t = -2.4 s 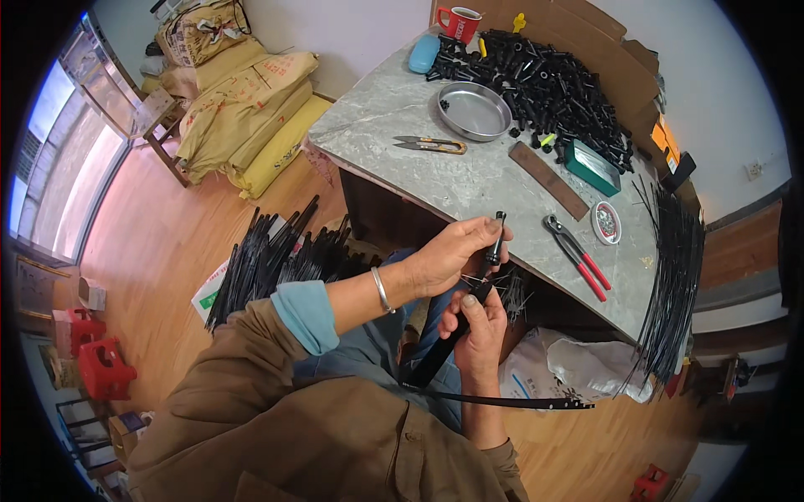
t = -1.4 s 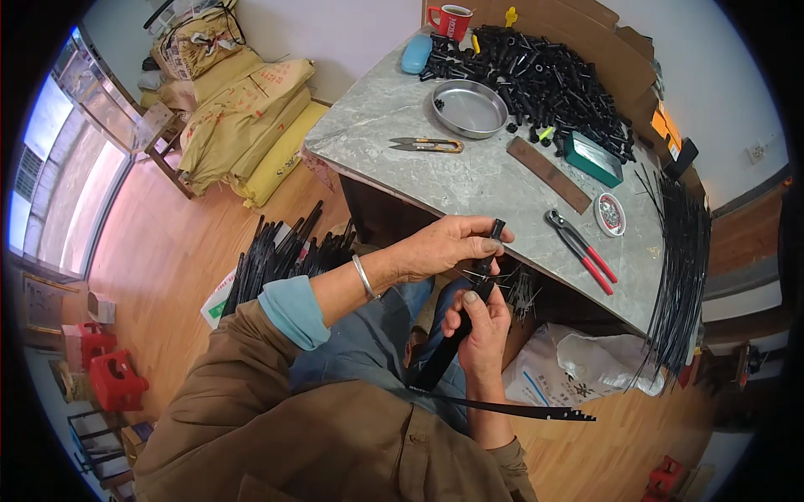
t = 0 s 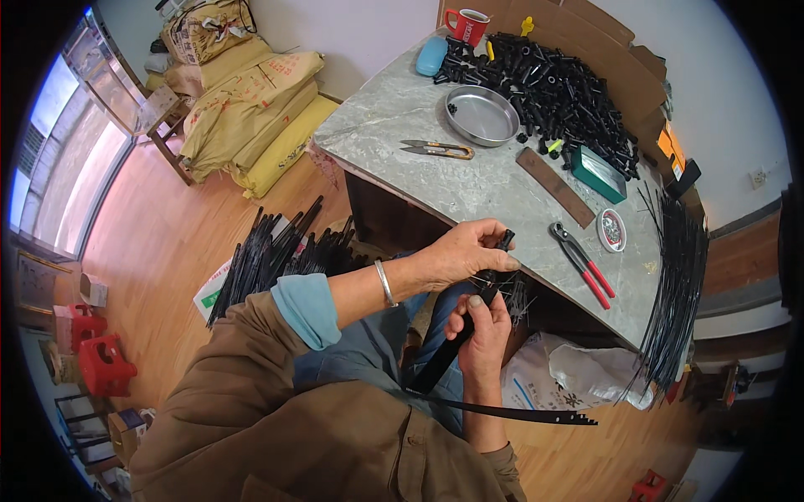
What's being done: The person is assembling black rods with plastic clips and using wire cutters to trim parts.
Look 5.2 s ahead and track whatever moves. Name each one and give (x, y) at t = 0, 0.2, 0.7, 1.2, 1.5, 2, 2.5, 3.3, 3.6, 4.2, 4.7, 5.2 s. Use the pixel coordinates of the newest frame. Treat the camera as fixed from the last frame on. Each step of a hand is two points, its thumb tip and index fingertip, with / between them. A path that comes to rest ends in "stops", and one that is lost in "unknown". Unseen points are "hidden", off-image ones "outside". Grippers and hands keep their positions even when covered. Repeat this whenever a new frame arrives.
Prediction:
black rod bundle with plastic hub: (472, 314) (471, 314) (472, 313) (470, 313) (471, 313) (471, 315) (476, 328) (486, 316) (468, 298) (466, 307) stops
left hand: (514, 264)/(511, 249) (513, 265)/(510, 250) (511, 245)/(505, 260) (507, 243)/(502, 259) (507, 242)/(503, 253) (479, 300)/(484, 281) (481, 320)/(494, 306) (497, 360)/(511, 312) (493, 279)/(495, 260) (488, 295)/(492, 273) (490, 295)/(493, 279) (486, 291)/(485, 268)
right hand: (474, 296)/(473, 294) (474, 295)/(472, 294) (475, 296)/(472, 295) (473, 297)/(471, 293) (474, 297)/(472, 293) (470, 309)/(468, 303) (471, 328)/(461, 319) (491, 300)/(492, 288) (485, 283)/(495, 267) (478, 298)/(477, 305) (468, 301)/(471, 311) (473, 299)/(472, 310)

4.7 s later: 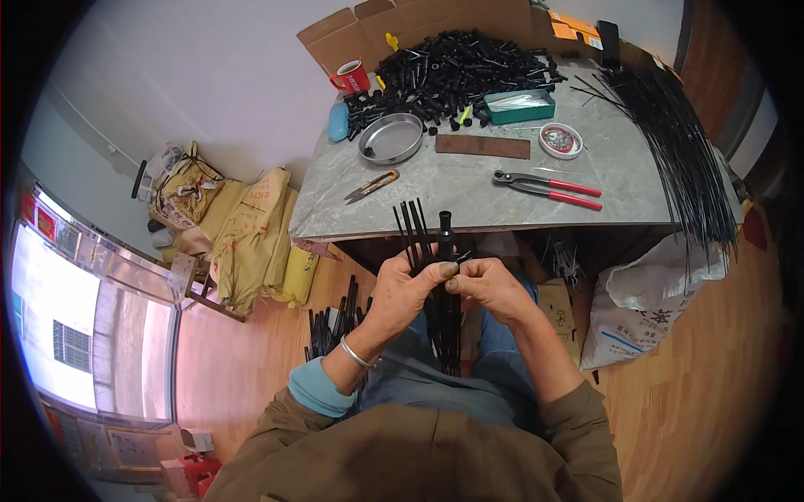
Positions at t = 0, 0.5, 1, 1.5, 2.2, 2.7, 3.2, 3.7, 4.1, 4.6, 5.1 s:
red-handled wire cutters: (546, 187) (546, 187) (546, 187) (546, 187) (546, 187) (546, 187) (540, 187) (516, 277) (514, 279) (511, 329) (512, 341)
left hand: (449, 268)/(451, 254) (445, 266)/(443, 250) (448, 264)/(461, 258) (447, 251)/(472, 258) (439, 241)/(463, 250) (445, 250)/(468, 257) (441, 250)/(464, 261) (439, 245)/(459, 256) (447, 248)/(464, 257) (444, 255)/(467, 270) (450, 269)/(468, 279)
right hand: (443, 284)/(456, 290) (445, 280)/(457, 289) (449, 279)/(463, 281) (452, 277)/(456, 258) (467, 262)/(469, 267) (477, 267)/(478, 281) (546, 194)/(555, 186) (531, 288)/(533, 273) (534, 285)/(533, 276) (524, 339)/(527, 350) (518, 363)/(512, 367)

